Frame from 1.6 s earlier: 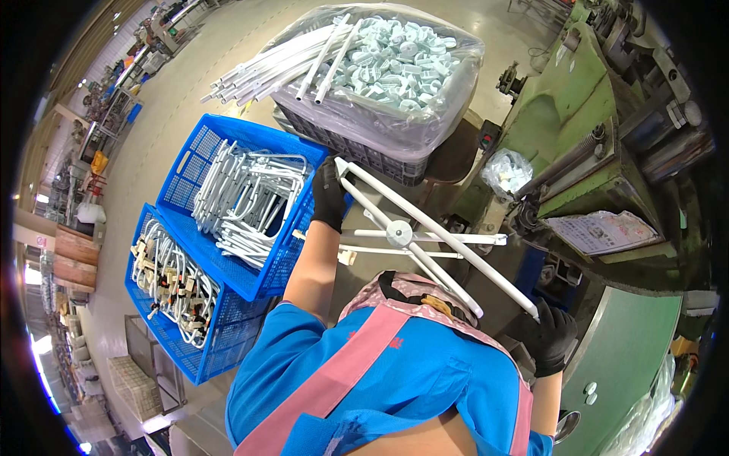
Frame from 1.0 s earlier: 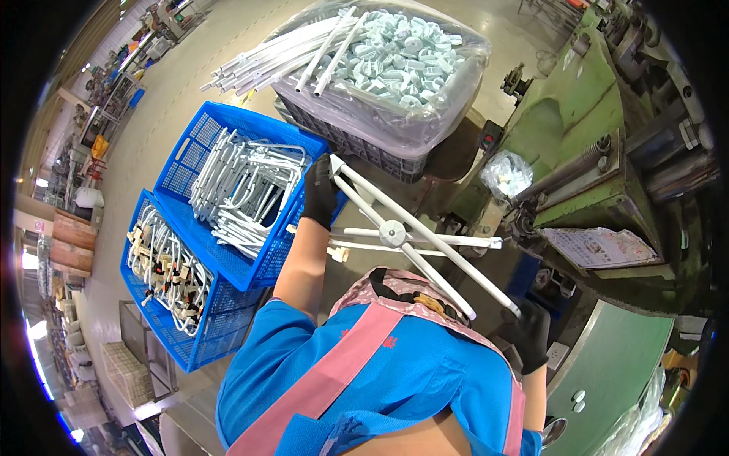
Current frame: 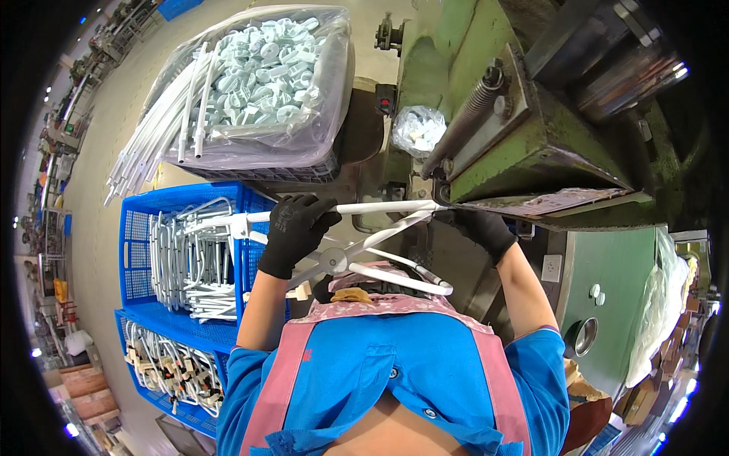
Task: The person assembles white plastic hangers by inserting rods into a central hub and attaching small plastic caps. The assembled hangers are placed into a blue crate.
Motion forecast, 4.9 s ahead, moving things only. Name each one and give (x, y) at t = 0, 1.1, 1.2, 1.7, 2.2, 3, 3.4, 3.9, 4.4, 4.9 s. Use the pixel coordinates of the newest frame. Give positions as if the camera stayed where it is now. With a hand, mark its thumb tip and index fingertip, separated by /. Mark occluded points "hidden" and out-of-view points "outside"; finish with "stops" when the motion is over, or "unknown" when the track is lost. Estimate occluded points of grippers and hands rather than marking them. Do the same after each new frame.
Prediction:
white folding tube hanger frame: (337, 258) (339, 247) (337, 246) (336, 219) (334, 224) (367, 248) (372, 247) (407, 271) (398, 274) (395, 274)
left hand: (335, 219)/(332, 206) (326, 213)/(324, 203) (310, 212)/(308, 202) (290, 238)/(298, 203) (283, 242)/(294, 215) (320, 231)/(318, 211) (258, 191)/(261, 191) (288, 116)/(276, 94) (280, 88)/(281, 90) (270, 108)/(275, 103)
right hand: (439, 219)/(437, 201) (449, 236)/(446, 223) (455, 276)/(452, 251) (428, 218)/(435, 208) (431, 210)/(436, 204) (462, 255)/(463, 236) (469, 293)/(469, 280) (459, 307)/(461, 290) (448, 316)/(450, 306) (441, 311)/(444, 299)

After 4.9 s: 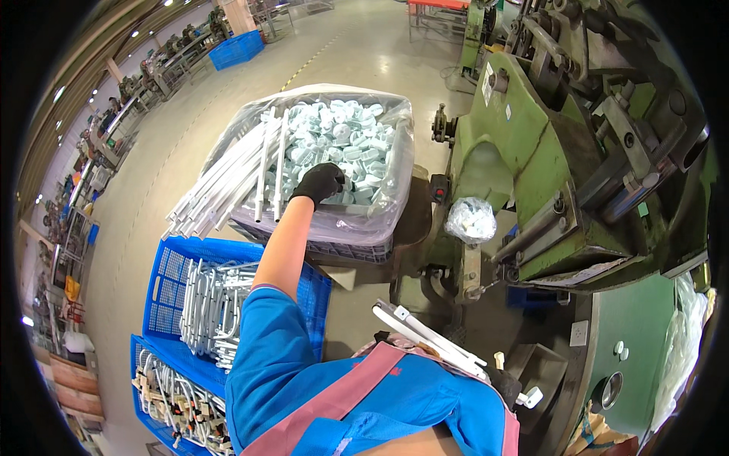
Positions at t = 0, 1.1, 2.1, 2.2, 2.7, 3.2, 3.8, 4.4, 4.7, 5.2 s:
white folding tube hanger frame: (442, 347) (489, 331) (455, 291) (453, 293) (452, 290) (443, 289) (454, 286) (475, 291) stops
round white plastic hub cap: (345, 182) hidden hidden hidden hidden hidden (436, 329) (476, 284) (484, 286) (482, 287)
left hand: (338, 187)/(342, 182) (473, 292)/(471, 278) (388, 282)/(382, 269) (389, 281)/(383, 270) (389, 276)/(383, 268) (463, 326)/(464, 321) (445, 316)/(449, 312) (484, 299)/(481, 269) (489, 300)/(488, 266) (477, 303)/(478, 270)
right hand: (482, 379)/(485, 368) (517, 337)/(515, 321) (494, 294)/(493, 279) (492, 296)/(492, 279) (494, 299)/(495, 281) (502, 304)/(500, 291) (495, 302)/(498, 288) (493, 300)/(503, 286) (494, 302)/(503, 291) (491, 307)/(504, 300)

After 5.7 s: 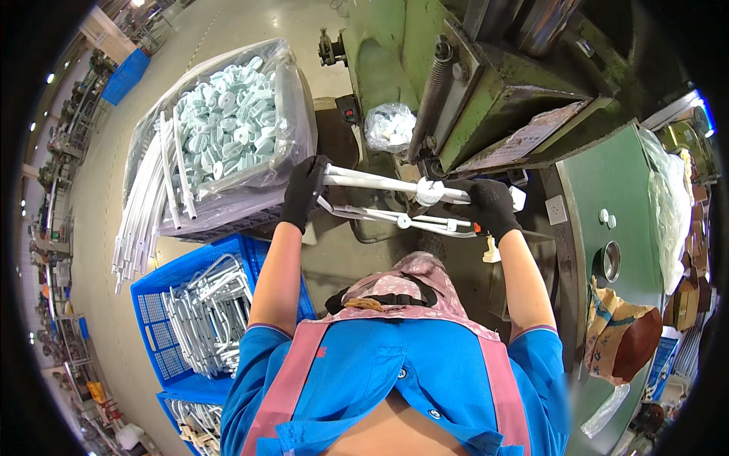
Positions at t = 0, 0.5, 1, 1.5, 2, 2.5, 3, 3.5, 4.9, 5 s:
white folding tube hanger frame: (410, 201) (411, 200) (423, 224) (470, 249) (473, 243) (467, 247) (469, 244) (467, 239) (499, 220) (497, 220)
round white plastic hub cap: (428, 192) (429, 193) (451, 228) (498, 270) (505, 261) (496, 268) (500, 262) (504, 248) (516, 214) (515, 214)
straight white rod: (182, 163) (182, 163) (182, 163) (182, 163) (182, 163) (182, 163) (182, 163) (172, 153) (517, 242) (519, 240)
left hand: (322, 159)/(329, 165) (322, 159)/(329, 164) (326, 181)/(336, 180) (417, 181)/(415, 183) (419, 177)/(416, 186) (424, 186)/(421, 186) (420, 191)/(416, 186) (205, 182)/(192, 179) (390, 296)/(389, 283) (394, 296)/(392, 282)
right hand: (455, 210)/(454, 187) (453, 209)/(453, 186) (470, 249)/(478, 230) (493, 287)/(499, 270) (503, 280)/(505, 260) (497, 285)/(500, 271) (501, 276)/(506, 266) (502, 262)/(506, 247) (557, 206)/(547, 203) (560, 204)/(549, 201)

